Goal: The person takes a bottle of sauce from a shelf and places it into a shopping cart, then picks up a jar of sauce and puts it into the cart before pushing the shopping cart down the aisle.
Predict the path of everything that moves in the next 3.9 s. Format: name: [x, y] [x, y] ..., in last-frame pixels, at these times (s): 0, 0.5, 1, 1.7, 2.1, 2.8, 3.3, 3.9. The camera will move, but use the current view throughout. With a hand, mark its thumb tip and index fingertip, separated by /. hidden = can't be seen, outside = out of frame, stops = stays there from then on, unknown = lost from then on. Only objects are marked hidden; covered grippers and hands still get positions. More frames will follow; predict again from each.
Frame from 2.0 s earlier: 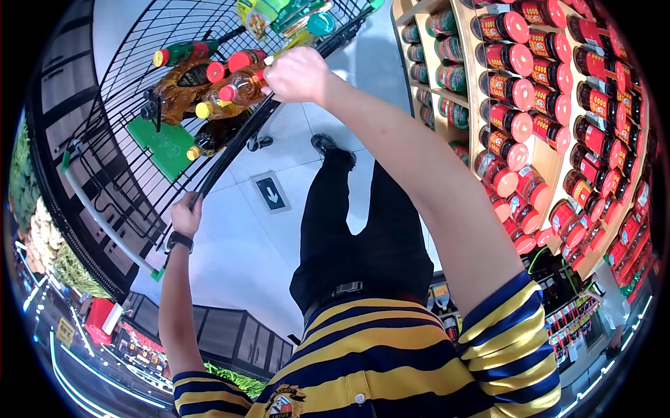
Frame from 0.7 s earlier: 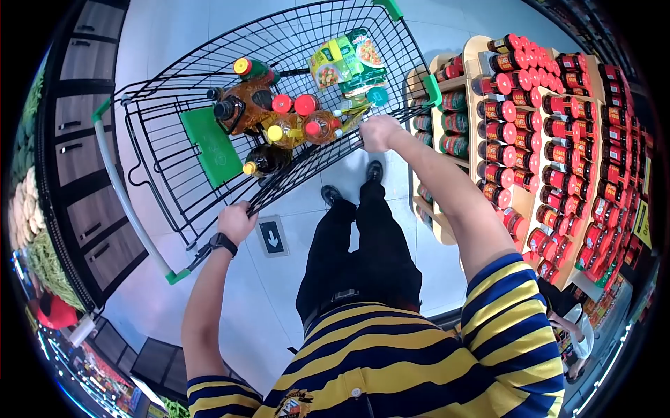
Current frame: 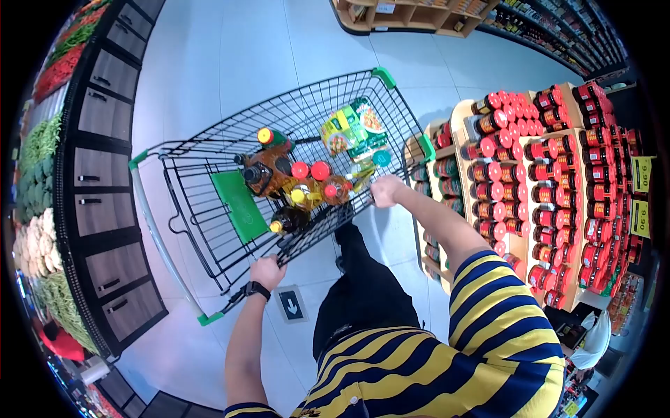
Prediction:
black wire shopping cart with green trim: [288, 178] [288, 167] [287, 151] [289, 113] [300, 100] [303, 99] [303, 108] [299, 131]
left hand: [286, 263]/[276, 266] [290, 255]/[277, 260] [284, 240]/[273, 242] [269, 187]/[259, 188] [272, 169]/[262, 167] [271, 161]/[259, 160] [261, 166]/[250, 164] [264, 205]/[251, 198]
right hand: [369, 202]/[380, 199] [375, 196]/[382, 193] [373, 181]/[377, 180] [337, 156]/[339, 155] [329, 158]/[334, 147] [325, 167]/[333, 146] [317, 182]/[322, 151] [317, 208]/[318, 179]

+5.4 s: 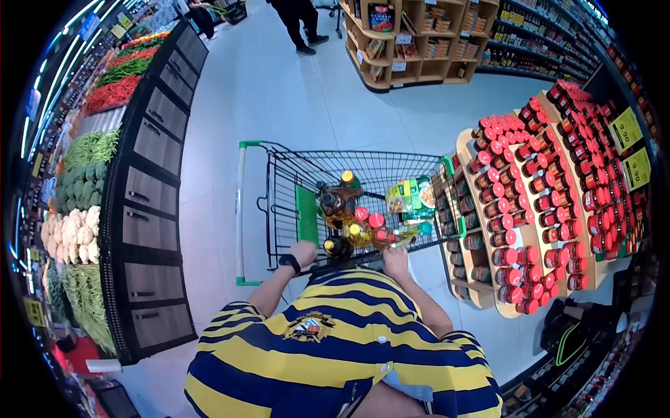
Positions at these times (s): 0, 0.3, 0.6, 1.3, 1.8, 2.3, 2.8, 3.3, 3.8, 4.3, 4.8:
black wire shopping cart with green trim: [351, 207] [348, 207] [347, 210] [349, 218] [353, 218] [361, 215] [351, 224] [350, 223] [354, 225] [359, 216] [364, 220]
left hand: [320, 256]/[315, 250] [351, 244]/[344, 241] [345, 255]/[342, 251] [346, 280]/[345, 277] [341, 278]/[343, 272] [317, 285]/[316, 281] [327, 279]/[326, 269] [328, 280]/[327, 266] [324, 287]/[323, 275] [314, 289]/[319, 283] [294, 292]/[296, 286]
right hand: [387, 259]/[387, 256] [389, 259]/[389, 258] [388, 258]/[388, 259] [389, 259]/[389, 257] [401, 255]/[400, 250] [399, 263]/[399, 248] [285, 312]/[287, 291] [288, 320]/[291, 303] [287, 290]/[289, 272] [314, 239]/[330, 227] [324, 241]/[336, 239]

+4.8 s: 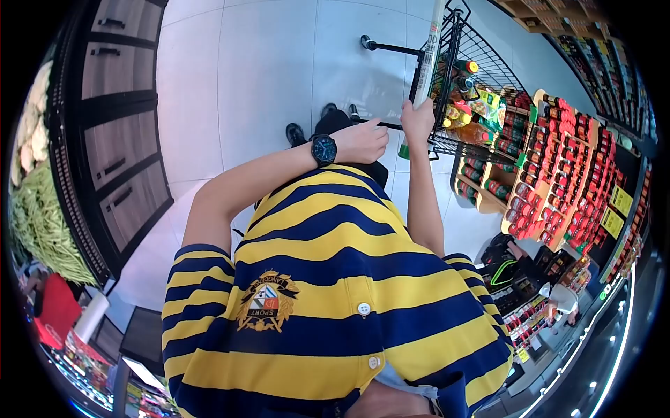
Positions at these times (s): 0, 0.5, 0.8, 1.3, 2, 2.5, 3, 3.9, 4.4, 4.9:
black wire shopping cart with green trim: [466, 102] [460, 84] [460, 75] [474, 71] [463, 61] [453, 67] [461, 74] [467, 88] [478, 66] outside
left hand: [373, 152]/[375, 144] [354, 78]/[361, 73] [372, 42]/[381, 38] [409, 6]/[425, 12] outside outside outside outside/[435, 3] outside outside
right hand: [408, 100]/[419, 102] [384, 85]/[405, 80] [376, 64]/[389, 67] [381, 60]/[392, 64] [378, 59]/[384, 68] [370, 52]/[381, 62] [383, 56]/[386, 62] [397, 67]/[397, 73] [406, 35]/[405, 41] outside

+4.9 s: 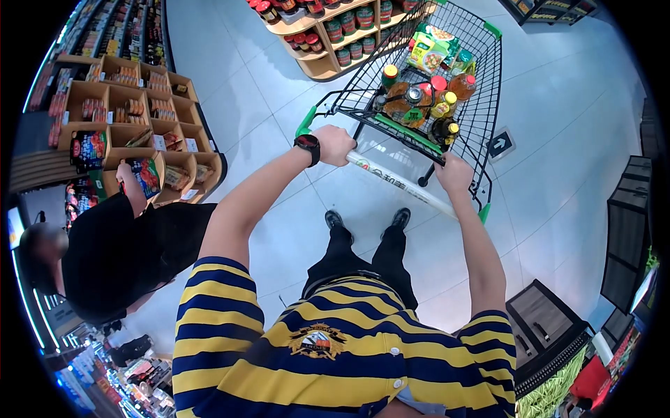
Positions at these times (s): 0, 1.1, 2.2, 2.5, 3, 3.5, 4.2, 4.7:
black wire shopping cart with green trim: [424, 96] [430, 80] [451, 80] [463, 80] [474, 76] [442, 50] [432, 31] [457, 27]
left hand: [346, 158]/[340, 152] [366, 133]/[365, 128] [374, 130]/[371, 123] [374, 126]/[373, 117] [383, 118]/[379, 111] [355, 93]/[356, 86] [358, 69]/[358, 63] [371, 58]/[372, 51]
right hand: [437, 162]/[444, 160] [456, 144]/[462, 144] [461, 144]/[468, 144] [463, 143]/[471, 143] [470, 140]/[476, 138] [447, 119]/[453, 117] [443, 93]/[449, 93] [457, 86]/[464, 87]

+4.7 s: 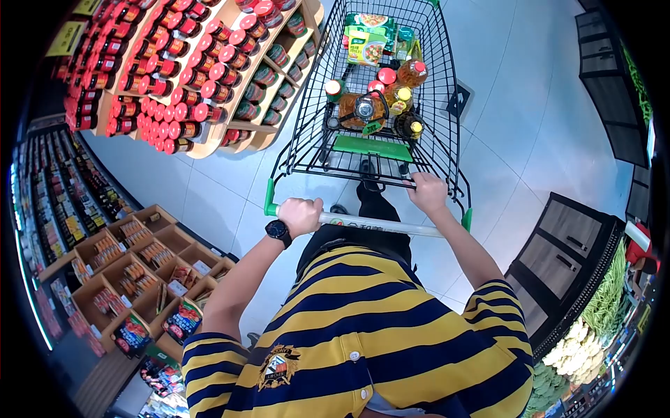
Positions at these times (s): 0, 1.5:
black wire shopping cart with green trim: [375, 102] [360, 58]
left hand: [317, 216]/[313, 210] [283, 138]/[280, 131]
right hand: [407, 182]/[415, 181] [392, 131]/[399, 128]

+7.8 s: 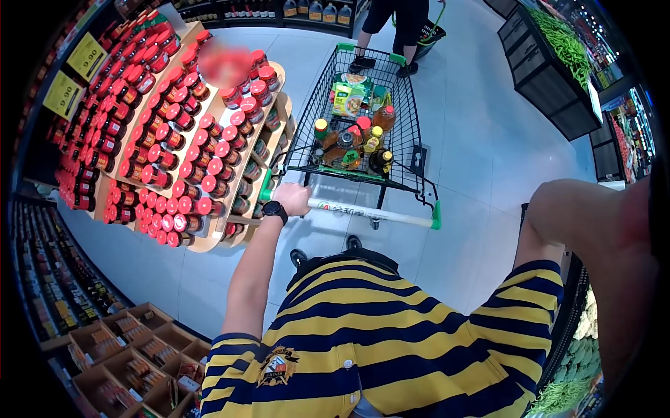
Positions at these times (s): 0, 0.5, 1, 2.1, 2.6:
black wire shopping cart with green trim: [361, 131] [356, 134] [355, 138] [359, 131] [378, 128]

